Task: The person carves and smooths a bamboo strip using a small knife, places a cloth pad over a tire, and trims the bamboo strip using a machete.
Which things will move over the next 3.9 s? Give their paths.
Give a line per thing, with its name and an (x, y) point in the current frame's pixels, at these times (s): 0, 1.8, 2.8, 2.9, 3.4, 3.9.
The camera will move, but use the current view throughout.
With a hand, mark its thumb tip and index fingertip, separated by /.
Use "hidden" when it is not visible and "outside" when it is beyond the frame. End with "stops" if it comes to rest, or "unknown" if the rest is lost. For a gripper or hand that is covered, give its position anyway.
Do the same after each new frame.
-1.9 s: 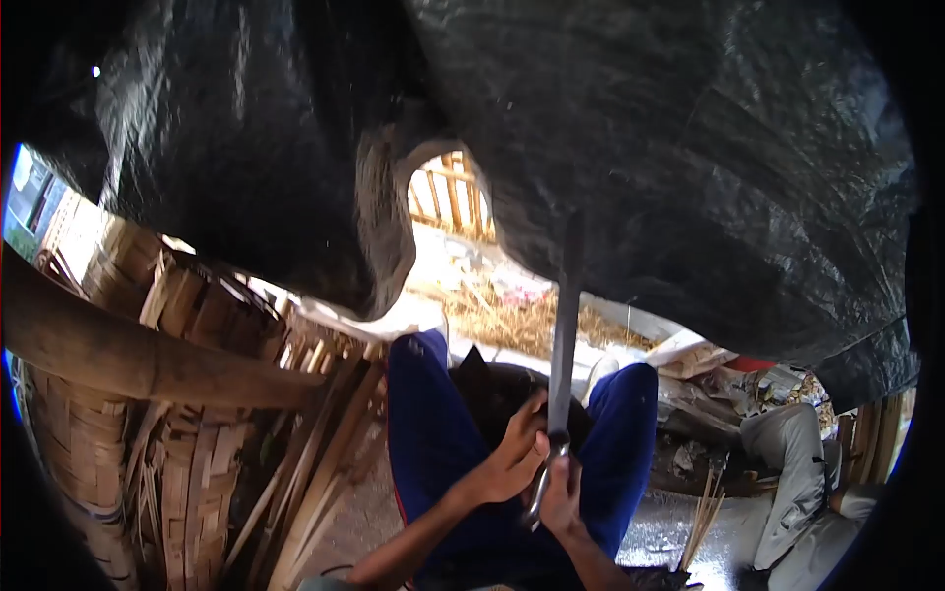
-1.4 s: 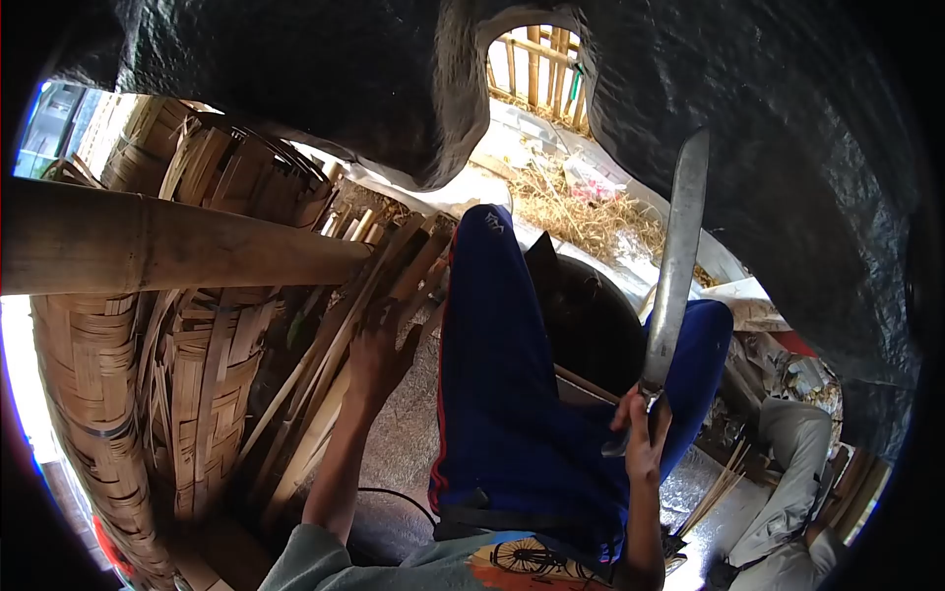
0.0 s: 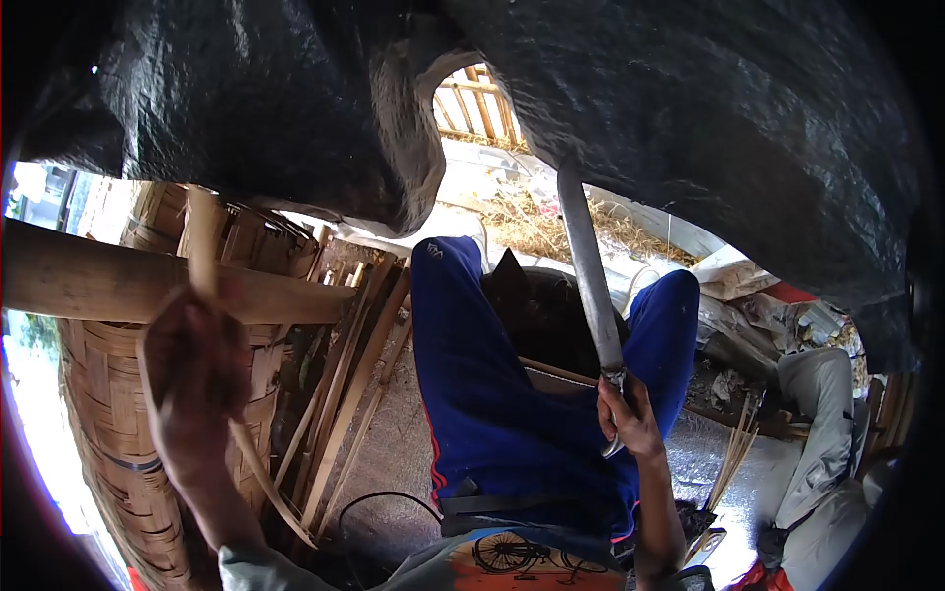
machete with metal handle: (596, 307) (731, 308) (659, 292) (644, 285) (690, 454) (664, 508)
long bamboo strip: (219, 369) hidden (409, 258) (418, 279) (457, 297) (450, 306)
right hand: (601, 383)/(602, 394) (712, 383)/(703, 399) (620, 376)/(630, 384) (608, 357)/(618, 366) (640, 528)/(650, 520) (624, 574)/(643, 575)

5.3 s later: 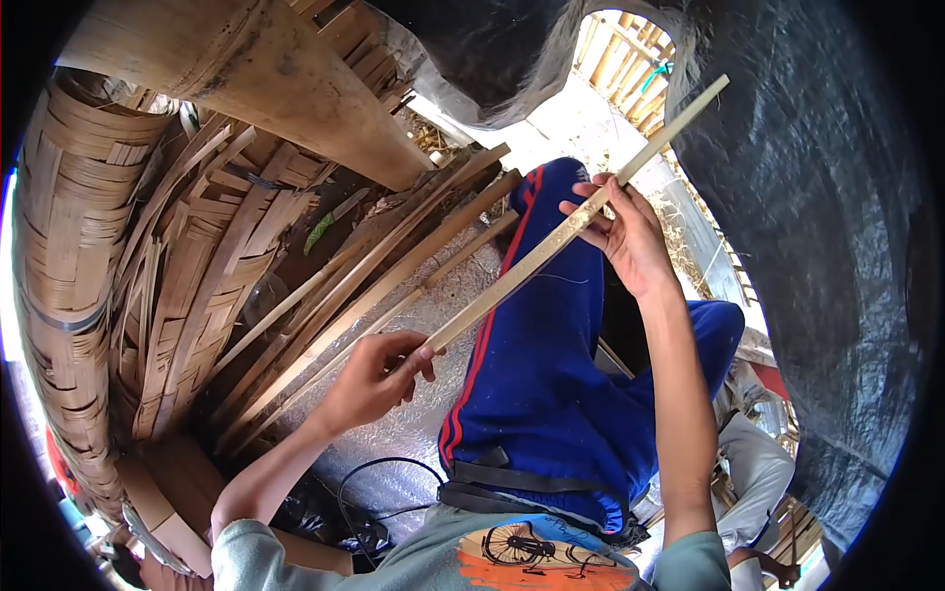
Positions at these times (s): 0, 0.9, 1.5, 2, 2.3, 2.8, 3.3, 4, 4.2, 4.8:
long bamboo strip: (524, 269) (491, 285) (528, 282) (549, 268) (569, 260) (620, 246) (700, 252) (608, 319) (643, 375) (575, 292)
small green-handled knife: (332, 219) (549, 236) (687, 259) (616, 300) (683, 261) (668, 254) (719, 226) (818, 403) (806, 376) (636, 185)
left hand: (435, 355)/(435, 357) (441, 362)/(449, 358) (521, 328)/(513, 333) (564, 240)/(552, 249) (594, 186)/(585, 197) (629, 144)/(603, 145) (678, 450)/(674, 410) (715, 278)/(687, 256) (682, 363)/(637, 372) (518, 392)/(522, 438)
right hand: (624, 178)/(601, 185) (321, 252)/(322, 251) (712, 290)/(706, 286) (619, 324)/(617, 306) (645, 285)/(634, 281) (626, 267)/(608, 258) (698, 239)/(690, 245) (817, 412)/(812, 406) (806, 385)/(795, 380) (655, 178)/(629, 165)

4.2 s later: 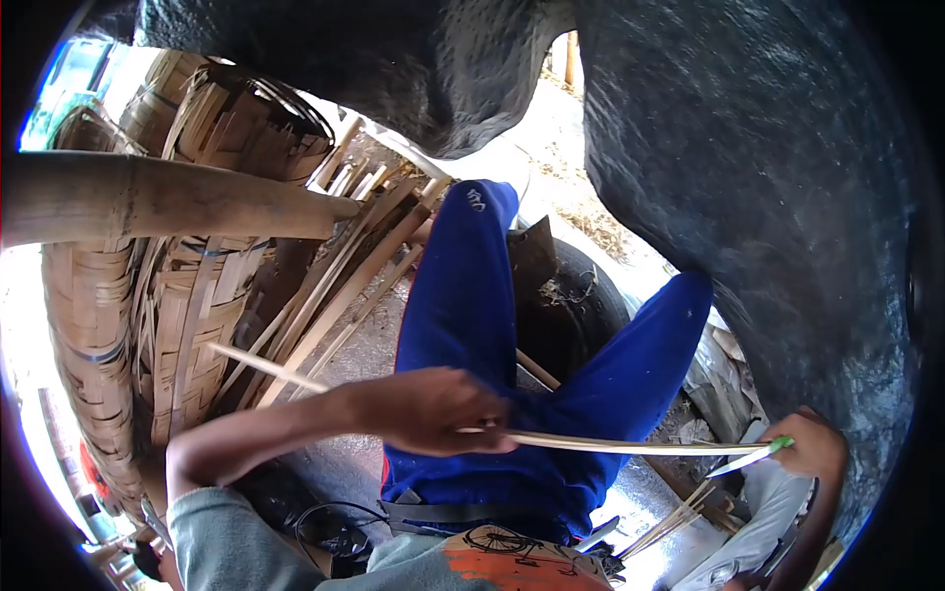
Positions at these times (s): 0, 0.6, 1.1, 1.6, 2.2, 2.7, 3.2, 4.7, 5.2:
long bamboo strip: (509, 436) (426, 350) (447, 338) (451, 334) (452, 318) (458, 331) (457, 313) (467, 328) (478, 333)
small green-handled knife: (762, 452) (519, 225) (496, 331) (522, 279) (499, 284) (541, 241) (513, 303) (560, 210) (604, 194)
left hand: (510, 443)/(480, 437) (370, 434)/(382, 473) (408, 404)/(422, 403) (411, 404)/(427, 404) (386, 428)/(403, 429) (403, 402)/(432, 410) (401, 357)/(446, 359) (402, 409)/(419, 407) (394, 438)/(406, 431)
right hand: (771, 453)/(759, 446) (553, 208)/(518, 198) (497, 344)/(518, 335) (519, 292)/(535, 291) (516, 277)/(541, 283) (542, 245)/(552, 264) (534, 282)/(542, 301) (566, 223)/(575, 219) (602, 213)/(618, 212)

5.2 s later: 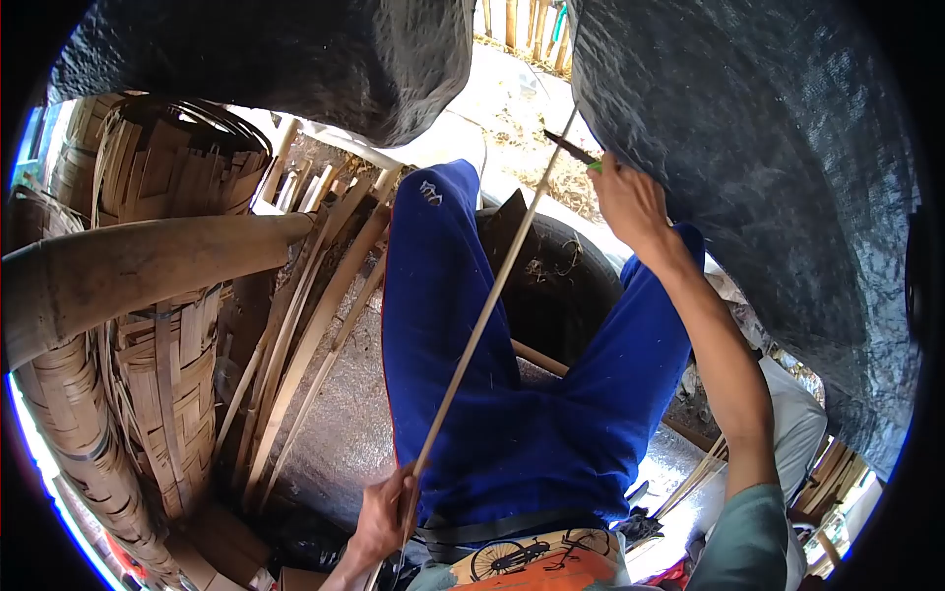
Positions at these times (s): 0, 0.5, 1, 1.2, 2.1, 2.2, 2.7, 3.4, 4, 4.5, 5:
long bamboo strip: (475, 337) (466, 328) (480, 337) (479, 339) (477, 329) (477, 334) (482, 319) (462, 335) (443, 324) (459, 327) (469, 324)
small green-handled knife: (585, 157) (548, 231) (564, 189) (565, 190) (566, 200) (605, 167) (624, 165) (542, 231) (557, 227) (570, 224) (549, 271)
left hand: (413, 474)/(422, 461) (418, 458)/(429, 444) (409, 489)/(406, 490) (406, 493)/(398, 504) (382, 482)/(371, 494) (382, 481)/(372, 495) (376, 482)/(369, 497) (418, 402)/(430, 450) (407, 444)/(420, 455) (423, 444)/(427, 453) (431, 446)/(439, 465)
right hand: (587, 178)/(603, 174) (554, 239)/(571, 231) (573, 201)/(588, 202) (574, 201)/(587, 198) (588, 203)/(601, 196) (602, 192)/(615, 189) (631, 180)/(642, 174) (492, 252)/(518, 254) (531, 179)/(542, 192) (555, 266)/(580, 258) (544, 295)/(564, 279)

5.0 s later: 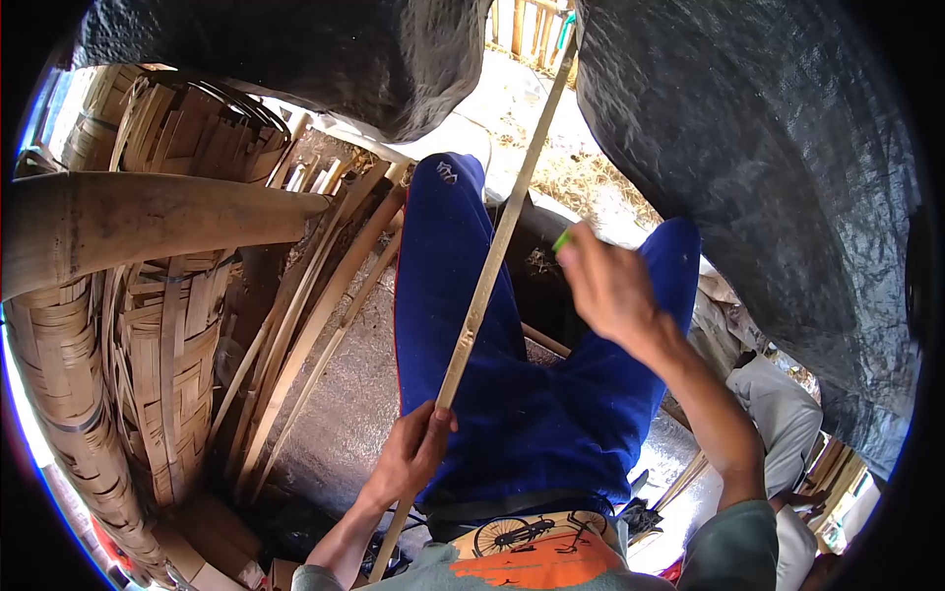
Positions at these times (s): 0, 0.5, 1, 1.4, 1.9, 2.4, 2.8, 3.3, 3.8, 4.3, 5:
long bamboo strip: (483, 291) (486, 288) (485, 289) (485, 286) (477, 280) (473, 287) (464, 293) (460, 300) (488, 269) (439, 310) (426, 336)
small green-handled knife: (558, 239) (567, 215) (549, 234) (564, 223) (530, 266) (539, 214) (553, 208) (549, 157) (567, 130) (549, 143) (452, 400)
left hand: (443, 411)/(450, 433) (449, 405)/(454, 426) (451, 406)/(453, 424) (448, 400)/(448, 412) (439, 398)/(435, 406) (431, 410)/(424, 417) (429, 400)/(438, 424) (405, 389)/(424, 386) (366, 478)/(370, 461) (371, 454)/(383, 463) (371, 436)/(394, 448)
right hand: (554, 260)/(572, 247) (592, 207)/(594, 229) (571, 223)/(574, 238) (579, 221)/(581, 239) (552, 270)/(573, 260) (537, 242)/(560, 241) (535, 228)/(546, 245) (501, 178)/(532, 181) (524, 144)/(542, 144) (548, 160)/(541, 186) (470, 395)/(477, 428)

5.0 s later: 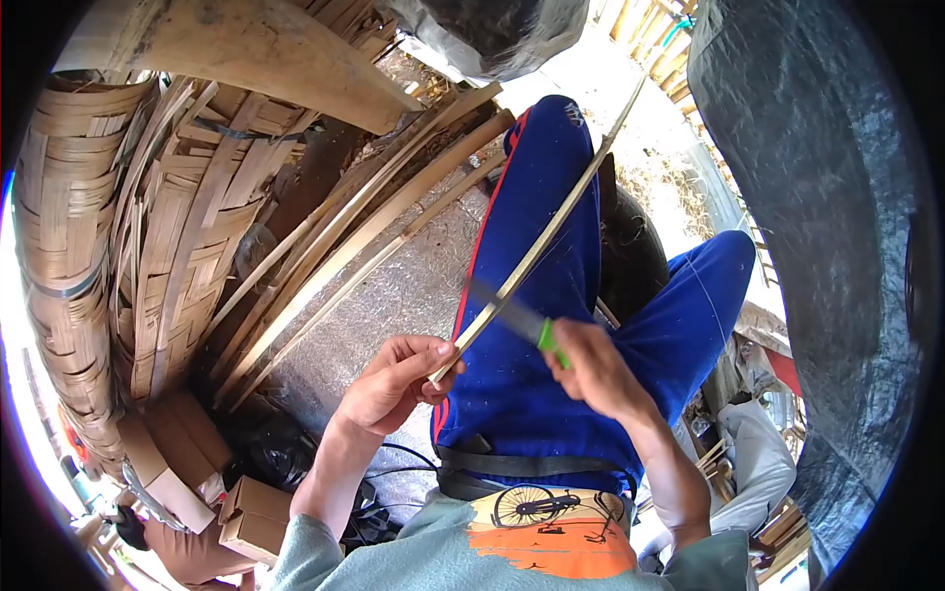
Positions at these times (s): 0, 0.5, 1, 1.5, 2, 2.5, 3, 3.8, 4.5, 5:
long bamboo strip: (539, 247) (530, 242) (554, 241) (567, 244) (561, 268) (567, 266) (564, 265) (529, 276) (533, 276) (536, 249)
small green-handled knife: (536, 328) (525, 346) (539, 343) (631, 253) (590, 297) (522, 359) (591, 289) (733, 230) (635, 249) (645, 179)
left hand: (444, 347)/(462, 368) (435, 341)/(459, 359) (456, 377)/(456, 393) (448, 414)/(437, 422) (428, 420)/(423, 417) (367, 399)/(359, 397) (323, 372)/(321, 372) (266, 386)/(268, 388) (283, 377)/(276, 339) (441, 371)/(440, 375)
right hand: (560, 324)/(552, 365) (538, 359)/(532, 389) (562, 348)/(580, 340) (620, 286)/(638, 280) (580, 329)/(603, 326) (543, 366)/(567, 355) (595, 309)/(613, 308) (699, 227)/(696, 238) (590, 242)/(612, 261) (627, 189)/(629, 209)

